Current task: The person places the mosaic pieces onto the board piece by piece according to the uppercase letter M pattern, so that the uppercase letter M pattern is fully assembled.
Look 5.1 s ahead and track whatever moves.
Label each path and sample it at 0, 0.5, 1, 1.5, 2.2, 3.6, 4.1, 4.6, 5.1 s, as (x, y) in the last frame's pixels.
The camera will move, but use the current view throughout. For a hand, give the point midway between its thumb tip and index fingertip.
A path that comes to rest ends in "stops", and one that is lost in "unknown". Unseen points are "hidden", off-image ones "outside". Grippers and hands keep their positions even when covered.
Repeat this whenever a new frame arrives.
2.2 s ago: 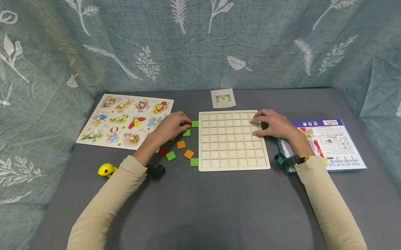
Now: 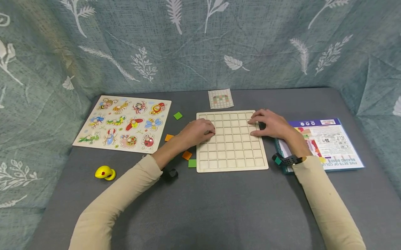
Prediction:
green square tile: (178, 116) (178, 116) (178, 116) (178, 115) (179, 117) (181, 118) (186, 113) (217, 127) (220, 128)
left hand: (207, 136) (204, 134) (175, 117) (175, 117) (175, 120) (175, 120) (184, 117) (213, 131) (215, 132)

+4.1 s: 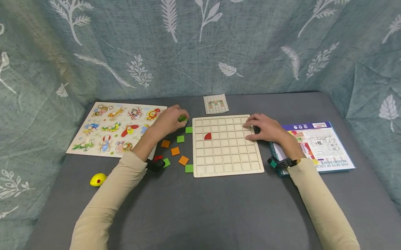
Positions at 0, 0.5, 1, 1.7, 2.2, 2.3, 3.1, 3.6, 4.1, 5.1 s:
green square tile: (182, 118) (213, 132) (216, 133) stops
left hand: (181, 122) (209, 136) (212, 137) (210, 139) (202, 135) (194, 134) (153, 141) (158, 143) (168, 140) (163, 146)

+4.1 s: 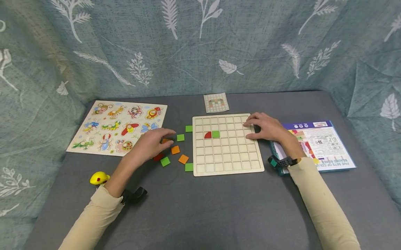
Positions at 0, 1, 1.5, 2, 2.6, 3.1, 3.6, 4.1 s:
orange square tile: (165, 142) (165, 143) (167, 140) (215, 131) (227, 130) (223, 131) stops
left hand: (167, 138) (163, 144) (166, 142) (211, 135) (221, 134) (219, 136) (217, 137) (213, 145)

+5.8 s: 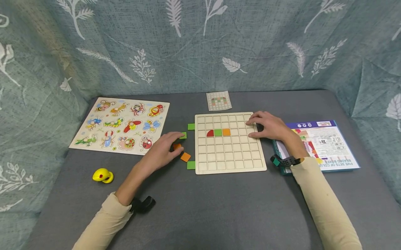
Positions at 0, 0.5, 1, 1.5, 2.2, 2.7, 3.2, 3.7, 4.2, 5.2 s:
green square tile: (191, 126) (191, 126) (192, 127) (190, 129) (190, 128) (190, 127) (221, 129) (235, 128) (234, 130) (235, 131)
left hand: (178, 142) (184, 128) (186, 128) (186, 130) (186, 130) (186, 128) (217, 129) (227, 130) (228, 133) (228, 135)

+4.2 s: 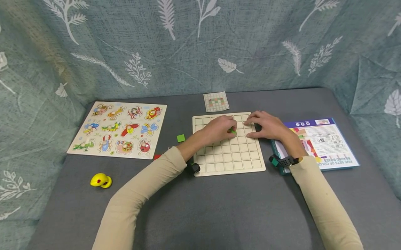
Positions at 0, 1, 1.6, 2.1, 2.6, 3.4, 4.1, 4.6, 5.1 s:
red quarter-circle tile: (157, 157) (157, 157) (157, 157) (157, 157) (157, 157) (158, 157) (156, 153) (191, 141) (232, 132)
left hand: (226, 134) (226, 136) (202, 139) (163, 152) (154, 158) (154, 156) (154, 156) (185, 141) (224, 132)

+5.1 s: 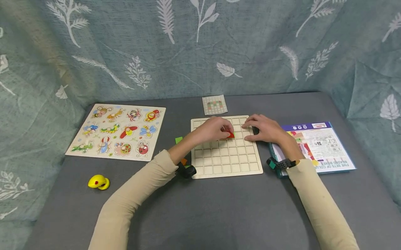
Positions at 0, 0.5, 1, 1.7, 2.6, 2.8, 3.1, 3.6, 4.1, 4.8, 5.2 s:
red quarter-circle tile: (230, 135) (239, 131) (240, 134) stops
green square tile: (164, 165) (164, 165) (164, 165) (164, 165) (164, 165) (164, 165) (164, 165) (164, 165) (163, 163) (187, 152) (204, 144)
left hand: (221, 134) (232, 133) (232, 134) (231, 135) (189, 144) (173, 144) (163, 151) (160, 159) (161, 162) (185, 153) (200, 147)

